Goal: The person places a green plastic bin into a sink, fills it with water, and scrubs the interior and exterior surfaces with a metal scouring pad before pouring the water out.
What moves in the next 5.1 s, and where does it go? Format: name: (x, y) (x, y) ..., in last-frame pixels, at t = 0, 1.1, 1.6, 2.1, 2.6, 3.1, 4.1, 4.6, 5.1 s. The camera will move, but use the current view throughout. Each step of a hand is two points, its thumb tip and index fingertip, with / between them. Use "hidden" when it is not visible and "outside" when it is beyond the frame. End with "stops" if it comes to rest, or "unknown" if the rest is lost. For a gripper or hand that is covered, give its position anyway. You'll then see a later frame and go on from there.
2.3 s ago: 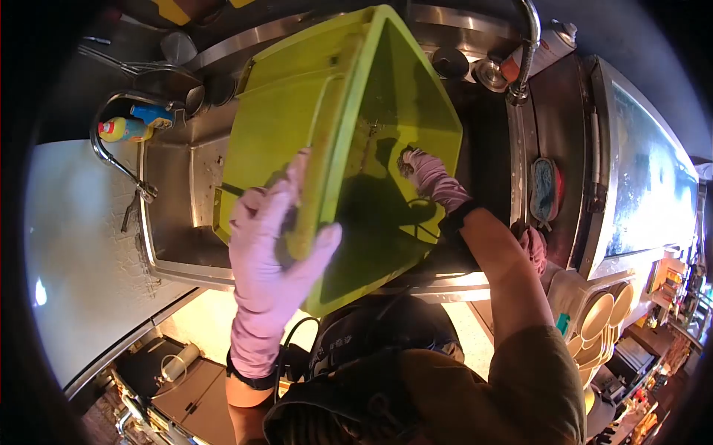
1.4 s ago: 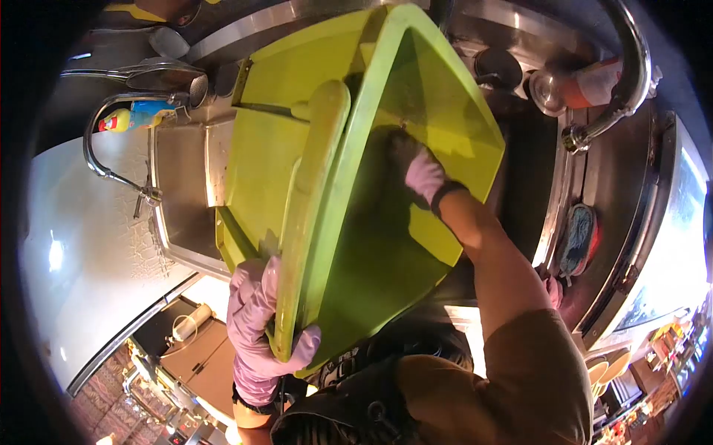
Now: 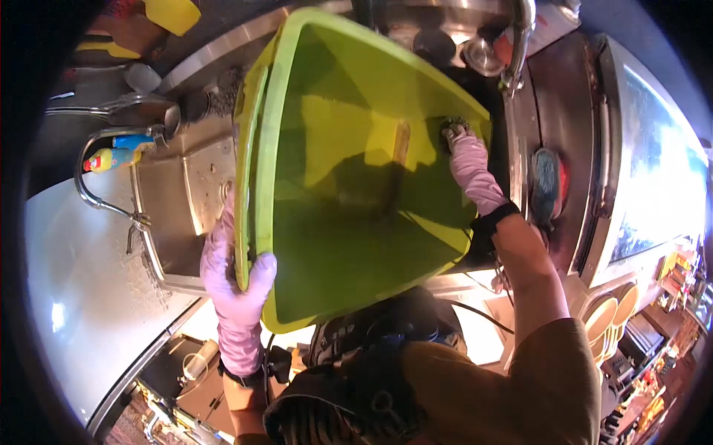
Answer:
green plastic bin: (354, 172) (343, 191) (353, 182) (349, 183) (354, 184) (359, 183) (372, 205) (330, 257) (279, 284)
metal scouring pad: (452, 132) (388, 231) (309, 249) (395, 146) (383, 154) (353, 134) (282, 220) (297, 282) (289, 239)
left hand: (264, 254)/(230, 202) (282, 285)/(243, 238) (286, 288)/(244, 240) (283, 291)/(247, 243) (282, 290)/(245, 240) (281, 286)/(245, 238) (277, 271)/(250, 227) (274, 294)/(228, 234) (300, 312)/(239, 280)
right hand: (442, 142)/(444, 135) (390, 232)/(381, 229) (319, 258)/(308, 251) (387, 151)/(389, 147) (373, 159)/(374, 153) (360, 132)/(359, 126) (278, 245)/(282, 201) (284, 291)/(287, 257) (272, 245)/(277, 210)

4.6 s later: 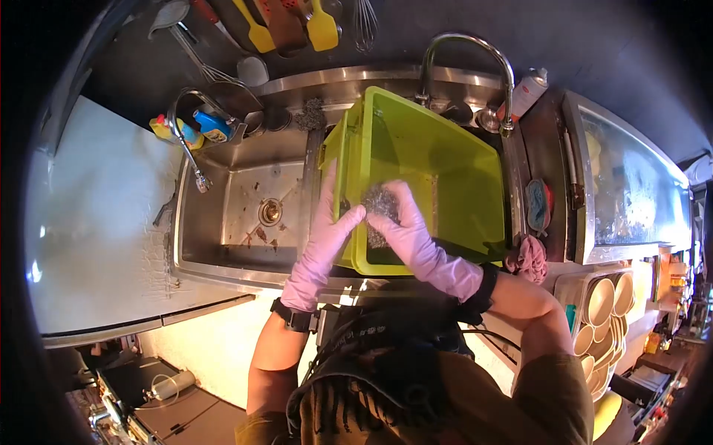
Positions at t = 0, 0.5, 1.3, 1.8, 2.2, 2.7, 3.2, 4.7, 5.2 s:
green plastic bin: (412, 184) (372, 199) (350, 198) (351, 203) (346, 210) (347, 205) (353, 203) (340, 228) (342, 241)
metal scouring pad: (380, 208) (381, 178) (349, 186) (344, 220) (345, 128) (353, 108) (350, 128) (344, 160) (365, 180)
left hand: (364, 208)/(340, 164) (368, 244)/(342, 191) (367, 241)/(340, 190) (375, 238)/(333, 190) (369, 242)/(335, 192) (369, 243)/(329, 192) (367, 238)/(334, 189) (368, 251)/(321, 198) (370, 250)/(315, 197)
right hand: (368, 213)/(378, 188) (368, 180)/(378, 159) (351, 186)/(347, 159) (351, 218)/(341, 190) (350, 141)/(344, 118) (353, 118)/(353, 97) (358, 144)/(345, 122) (355, 176)/(339, 150) (379, 175)/(359, 155)

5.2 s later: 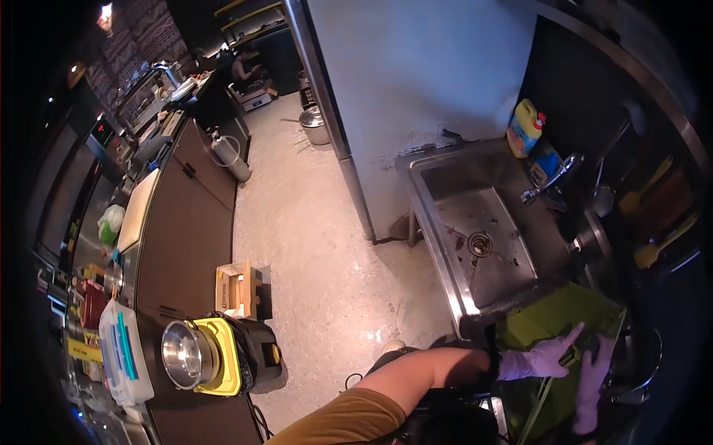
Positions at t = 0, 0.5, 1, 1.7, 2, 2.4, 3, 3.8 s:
green plastic bin: (557, 350) (553, 353) (554, 350) (567, 339) (566, 342) (559, 346) (558, 353) (557, 355)
metal scouring pad: (590, 343) (586, 347) (585, 348) (586, 349) (615, 322) (587, 351) stops
right hand: (596, 350)/(604, 333) (584, 359)/(596, 339) (585, 361)/(597, 341) (588, 357)/(598, 339) (616, 327)/(625, 312) (590, 357)/(599, 338) stops

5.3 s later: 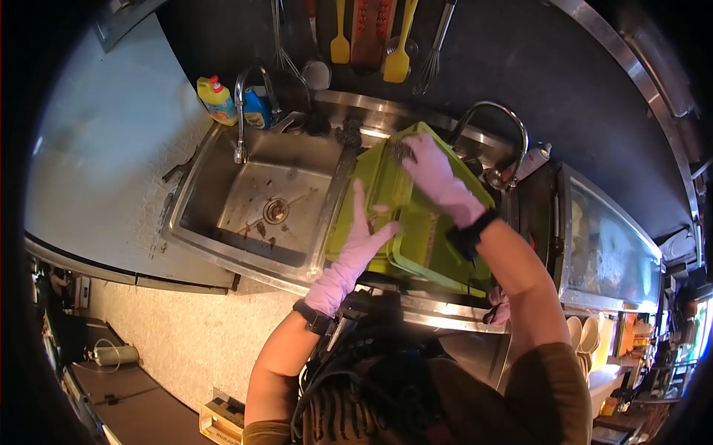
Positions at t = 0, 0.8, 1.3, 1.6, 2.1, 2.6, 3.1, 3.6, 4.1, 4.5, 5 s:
green plastic bin: (412, 211) (404, 219) (397, 213) (395, 213) (396, 214) (395, 211) (396, 208) (396, 209) (395, 208) (388, 216) (390, 212)
metal scouring pad: (403, 151) (396, 134) (379, 169) (368, 199) (370, 193) (366, 201) (366, 204) (379, 159) (372, 175) (366, 186) (356, 206)
left hand: (394, 228)/(359, 185) (368, 209)/(366, 192) (367, 216)/(368, 207) (369, 214)/(369, 208) (368, 216)/(369, 210) (370, 217)/(370, 209) (371, 222)/(370, 207) stops
right hand: (405, 164)/(403, 147) (401, 143)/(394, 123) (386, 171)/(374, 167) (379, 193)/(370, 186) (378, 185)/(373, 177) (374, 198)/(369, 189) (375, 198)/(369, 190) (386, 157)/(385, 154) (380, 177)/(378, 168) (372, 183)/(369, 171) (371, 190)/(364, 184)

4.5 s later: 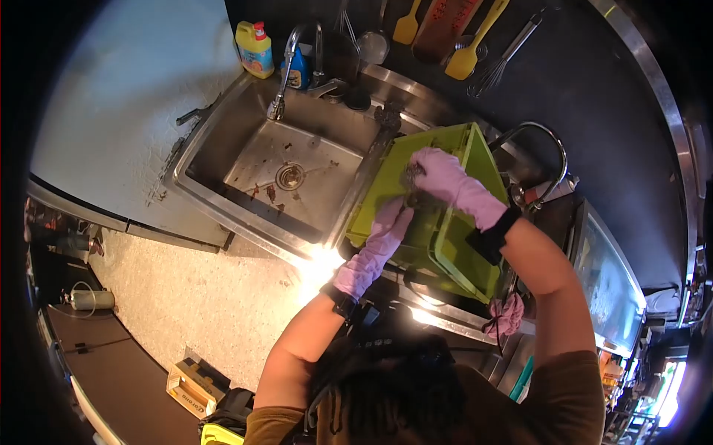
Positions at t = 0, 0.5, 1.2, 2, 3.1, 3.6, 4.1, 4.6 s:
green plastic bin: (429, 211) (431, 208) (435, 208) (439, 211) (442, 209) (448, 205) (453, 205) (435, 220)
metal scouring pad: (411, 176) (397, 194) (448, 173) (436, 126) (396, 168) (368, 189) (382, 211) (368, 205)
left hand: (407, 213)/(408, 200) (407, 215)/(407, 202) (407, 215)/(407, 203) (407, 211)/(410, 198) (399, 186)/(383, 147) (367, 199)/(362, 182) (382, 226)/(377, 214) (358, 217)/(361, 210)
right hand: (419, 174)/(418, 161) (416, 181)/(410, 173) (455, 182)/(451, 167) (445, 131)/(440, 120) (412, 180)/(406, 161) (438, 183)/(437, 173) (442, 179)/(437, 173) (445, 178)/(439, 176)

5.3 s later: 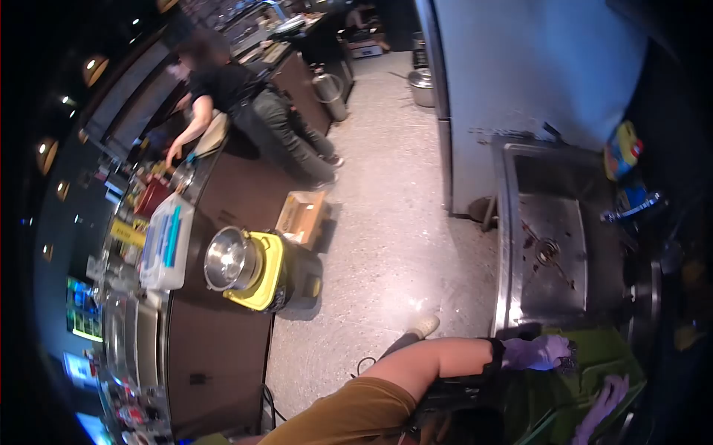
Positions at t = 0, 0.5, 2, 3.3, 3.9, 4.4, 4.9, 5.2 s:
green plastic bin: (574, 387) (578, 386) (595, 384) (609, 385) (608, 389) (606, 391) (594, 390) (602, 378)
metal scouring pad: (567, 357) (578, 368) (561, 367) (595, 333) (610, 336) (605, 329) (604, 294) (617, 302)
left hand: (557, 363)/(560, 357) (561, 374)/(572, 369) (553, 367)/(562, 358) (590, 327)/(591, 325) (607, 330)/(610, 326) (602, 323)/(604, 319) (599, 299)/(603, 292) (611, 301)/(618, 291)
right hand: (609, 384)/(610, 380) (609, 382)/(610, 378) (612, 384)/(615, 377) (611, 386)/(615, 380) (607, 388)/(611, 383) (604, 391)/(621, 379) (600, 396)/(597, 396) (603, 390)/(606, 384)

